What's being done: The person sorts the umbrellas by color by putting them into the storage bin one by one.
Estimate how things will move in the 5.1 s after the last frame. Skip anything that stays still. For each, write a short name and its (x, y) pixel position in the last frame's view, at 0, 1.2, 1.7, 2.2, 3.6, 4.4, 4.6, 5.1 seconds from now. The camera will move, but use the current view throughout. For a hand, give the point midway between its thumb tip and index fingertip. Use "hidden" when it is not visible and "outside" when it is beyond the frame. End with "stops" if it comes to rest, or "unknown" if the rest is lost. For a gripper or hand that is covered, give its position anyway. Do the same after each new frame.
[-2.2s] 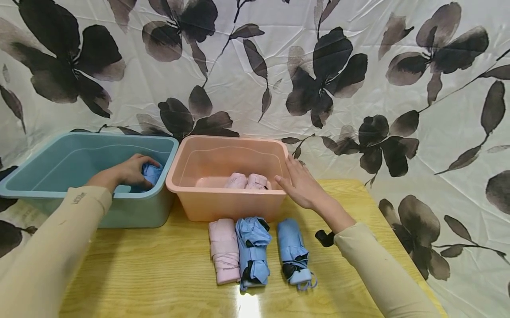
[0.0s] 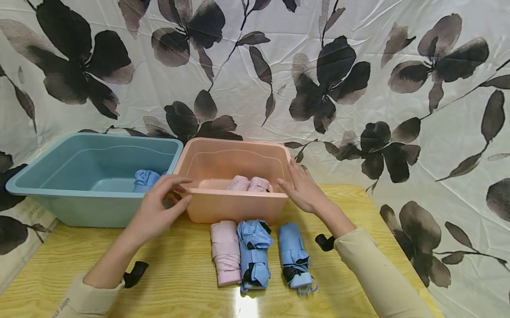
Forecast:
pink folded umbrella: (226, 253) (229, 252) (228, 253) (223, 258) (214, 232) (212, 149) (218, 153) (222, 163)
left hand: (186, 189) (227, 234) (227, 235) (223, 240) (209, 218) (203, 140) (211, 141) (219, 154)

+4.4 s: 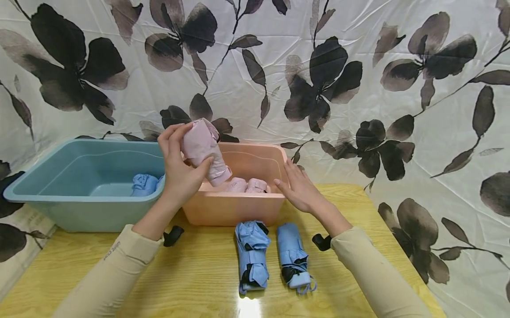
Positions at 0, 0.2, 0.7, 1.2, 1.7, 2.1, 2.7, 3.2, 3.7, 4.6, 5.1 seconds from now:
pink folded umbrella: (206, 152) (213, 155) (217, 165) (215, 174) (215, 180) (215, 185) (206, 186) stops
left hand: (198, 143) (207, 143) (216, 156) (214, 168) (211, 177) (209, 182) (214, 175) (217, 163) (220, 178) (242, 234) (255, 240)

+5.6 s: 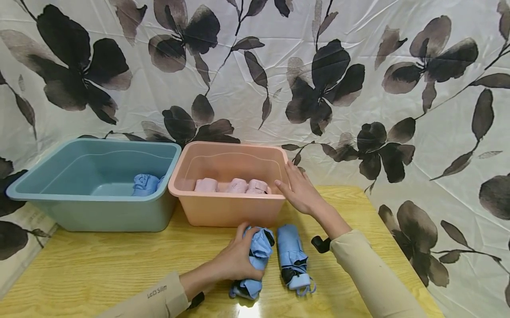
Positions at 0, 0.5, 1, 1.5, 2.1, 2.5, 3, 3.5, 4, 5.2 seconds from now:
rumpled blue and black folded umbrella: (254, 261) (251, 264) (246, 262) (236, 246) (174, 189) (136, 164) (123, 146) (118, 153) (116, 164) hidden
left hand: (254, 248) (251, 249) (246, 246) (233, 229) (163, 180) (126, 154) (114, 135) (114, 143) (111, 152) unknown

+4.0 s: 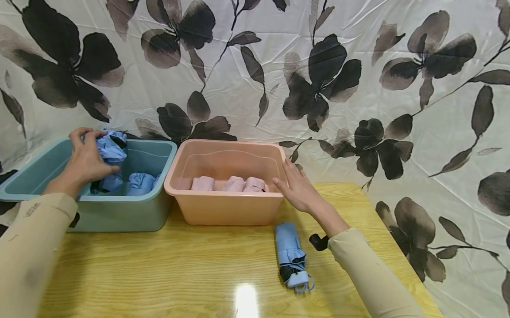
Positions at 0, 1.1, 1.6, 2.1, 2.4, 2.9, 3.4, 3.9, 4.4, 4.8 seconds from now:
rumpled blue and black folded umbrella: (110, 163) hidden hidden (112, 187) stops

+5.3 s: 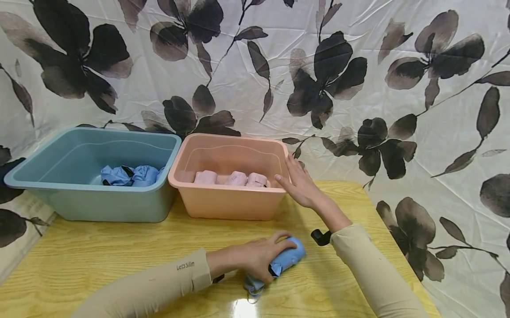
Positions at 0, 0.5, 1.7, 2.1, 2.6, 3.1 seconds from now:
blue folded umbrella with cord: (276, 264) (266, 273) (232, 246) (189, 200) (126, 147) hidden
left hand: (279, 260) (277, 269) (230, 226) (184, 184) (118, 133) unknown

